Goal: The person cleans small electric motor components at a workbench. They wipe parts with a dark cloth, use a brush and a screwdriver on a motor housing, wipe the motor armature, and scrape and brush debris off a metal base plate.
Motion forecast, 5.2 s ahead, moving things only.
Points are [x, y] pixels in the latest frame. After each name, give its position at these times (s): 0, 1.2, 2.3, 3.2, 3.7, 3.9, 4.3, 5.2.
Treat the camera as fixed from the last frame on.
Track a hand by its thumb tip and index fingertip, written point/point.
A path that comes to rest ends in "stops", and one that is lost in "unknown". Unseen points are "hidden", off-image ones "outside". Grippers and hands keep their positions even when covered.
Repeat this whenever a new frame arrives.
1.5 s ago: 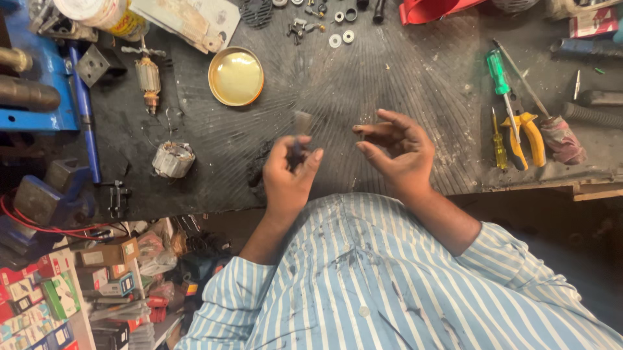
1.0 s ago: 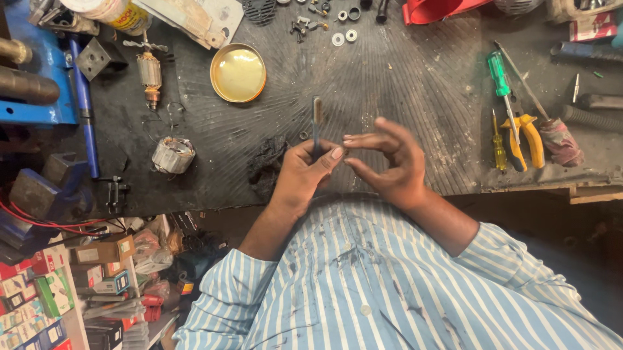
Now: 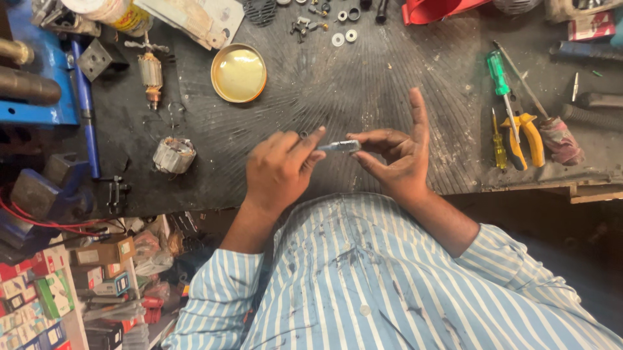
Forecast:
blue toothbrush: [326, 148] [292, 118] stops
dark cloth: hidden [307, 177] [343, 174] [338, 188] [341, 183] [337, 183] [343, 176] [308, 169]
left hand: [328, 156]/[324, 130] [266, 197]/[273, 191] [330, 169]/[332, 158] [331, 164]/[347, 171] [331, 171]/[345, 166] [331, 168]/[338, 183] [340, 168]/[346, 173] [299, 176]/[295, 164]
right hand: [358, 154]/[418, 91] [364, 173]/[400, 111] [357, 168]/[364, 149] [345, 186]/[347, 163] [359, 166]/[348, 151] [350, 171]/[339, 159] [367, 139]/[343, 142] [346, 57]/[344, 50]

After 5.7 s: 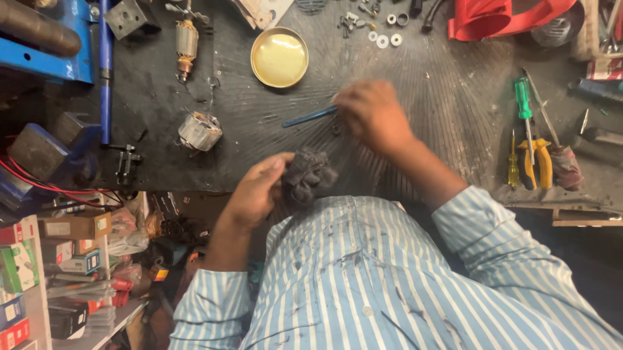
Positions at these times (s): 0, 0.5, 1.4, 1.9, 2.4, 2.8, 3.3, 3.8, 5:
blue toothbrush: [319, 115] [320, 108] [182, 175] [214, 169] [307, 134] [333, 125] [334, 135] [346, 145] [328, 122]
dark cloth: [309, 177] [291, 178] [269, 159] stops
metal motor stator with wires: [201, 131] [201, 131] [201, 131] [249, 130] [374, 128] [368, 129] [361, 128] stops
left hand: [279, 162]/[298, 158] [307, 190]/[308, 169] [179, 170]/[198, 169] [234, 176]/[243, 176] [295, 148]/[297, 135] [315, 136]/[309, 132] [315, 144]/[310, 144] [328, 154]/[326, 150] [309, 133]/[303, 133]
right hand: [346, 114]/[336, 101] [339, 118]/[327, 102] [227, 168]/[202, 105] [269, 153]/[264, 107] [374, 150]/[386, 108] [356, 152]/[386, 108] [348, 153]/[369, 118] [347, 155]/[370, 120] [345, 157]/[372, 125]

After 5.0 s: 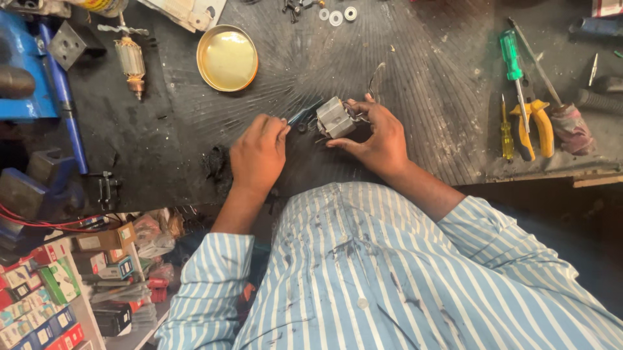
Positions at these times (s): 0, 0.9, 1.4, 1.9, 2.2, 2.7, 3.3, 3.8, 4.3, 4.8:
blue toothbrush: [300, 116] [316, 118] [327, 128] [320, 137] [324, 133] [323, 133] [321, 138] [324, 146] [319, 137] [218, 89]
metal motor stator with wires: [335, 118] [350, 118] [356, 147] [346, 119] [347, 118] [343, 117] [342, 119] [342, 130] [343, 131] [351, 136]
left hand: [288, 127]/[281, 128] [310, 130]/[308, 125] [316, 136]/[315, 136] [309, 148]/[306, 137] [316, 145]/[315, 137] [308, 143]/[306, 141] [309, 147]/[309, 140] [311, 154]/[309, 148] [305, 145]/[306, 140] [215, 103]/[209, 96]
right hand: [331, 145]/[355, 107] [360, 124]/[367, 110] [362, 162]/[369, 145] [351, 140]/[357, 126] [351, 142]/[358, 126] [347, 140]/[354, 124] [346, 142]/[355, 126] [356, 148]/[358, 144] [358, 148]/[359, 143] [380, 123]/[380, 110]

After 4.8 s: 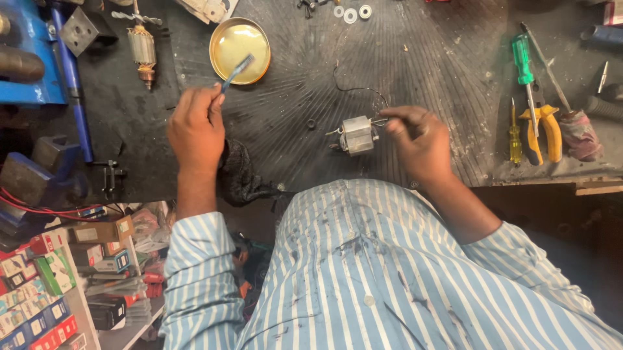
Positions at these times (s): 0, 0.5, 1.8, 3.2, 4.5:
blue toothbrush: [227, 83] [224, 84] [203, 76] [327, 135] [334, 139]
left hand: [222, 96]/[217, 90] [216, 90]/[212, 91] [191, 84]/[188, 85] [304, 150]/[324, 137] [313, 160]/[327, 143]
right hand: [387, 123]/[387, 110] [356, 163]/[374, 104] [351, 162]/[358, 106] [347, 162]/[350, 117] [349, 160]/[352, 117]

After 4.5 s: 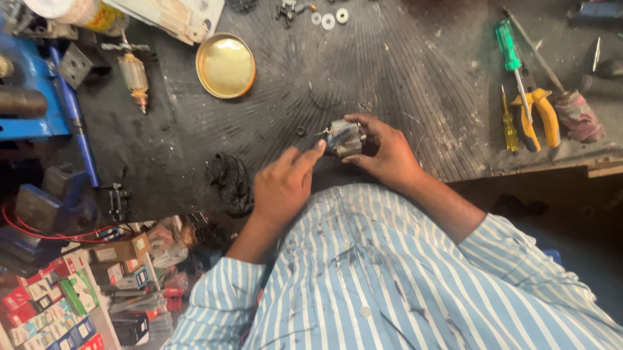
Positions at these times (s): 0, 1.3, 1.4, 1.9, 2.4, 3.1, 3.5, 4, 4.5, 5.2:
blue toothbrush: [329, 143] [332, 143] [335, 159] [328, 144] [337, 164] [333, 159] [319, 146] [335, 163] [238, 138] [224, 144]
dark cloth: [231, 184] [231, 184] [231, 184] [231, 184] [231, 184] [231, 184] [231, 184] [231, 184] [231, 184] [300, 160]
metal motor stator with wires: [346, 138] [346, 139] [346, 138] [345, 139] [344, 144] [348, 149] stops
left hand: [310, 166]/[322, 147] [321, 165]/[330, 146] [316, 177]/[330, 159] [312, 164]/[320, 144] [315, 180]/[330, 162] [314, 178]/[327, 158] [306, 165]/[314, 146] [310, 181]/[327, 162] [232, 158]/[229, 137] [306, 195]/[290, 179]
right hand: [347, 162]/[346, 119] [344, 161]/[347, 117] [344, 162]/[347, 118] [345, 165]/[357, 106] [351, 162]/[357, 104] [361, 165]/[354, 111] [362, 165]/[356, 111] [358, 164]/[357, 110] [387, 139]/[390, 127] [409, 200]/[368, 147]

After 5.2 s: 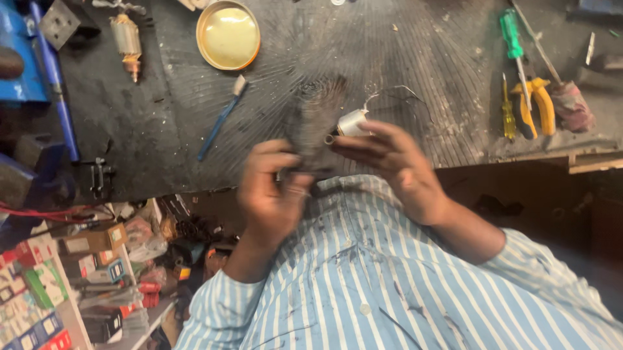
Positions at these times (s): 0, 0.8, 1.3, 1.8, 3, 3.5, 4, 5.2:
dark cloth: [313, 126] [284, 243] [288, 213] [280, 202] [368, 104] [356, 117] [325, 81] [355, 98]
metal motor stator with wires: [352, 124] [352, 124] [352, 124] [352, 124] hidden hidden [346, 110] hidden
left hand: [308, 175]/[291, 158] [318, 244]/[302, 212] [308, 258]/[308, 216] [295, 171]/[299, 164] [361, 136]/[356, 101] [362, 61]/[341, 75] [338, 123]/[321, 100] [356, 118]/[345, 88]
right hand: [415, 178]/[371, 129] [440, 235]/[314, 173] [395, 215]/[295, 211] [329, 245]/[324, 198] [355, 141]/[361, 110] [347, 151]/[361, 118] [344, 146]/[354, 98] [348, 135]/[355, 96]

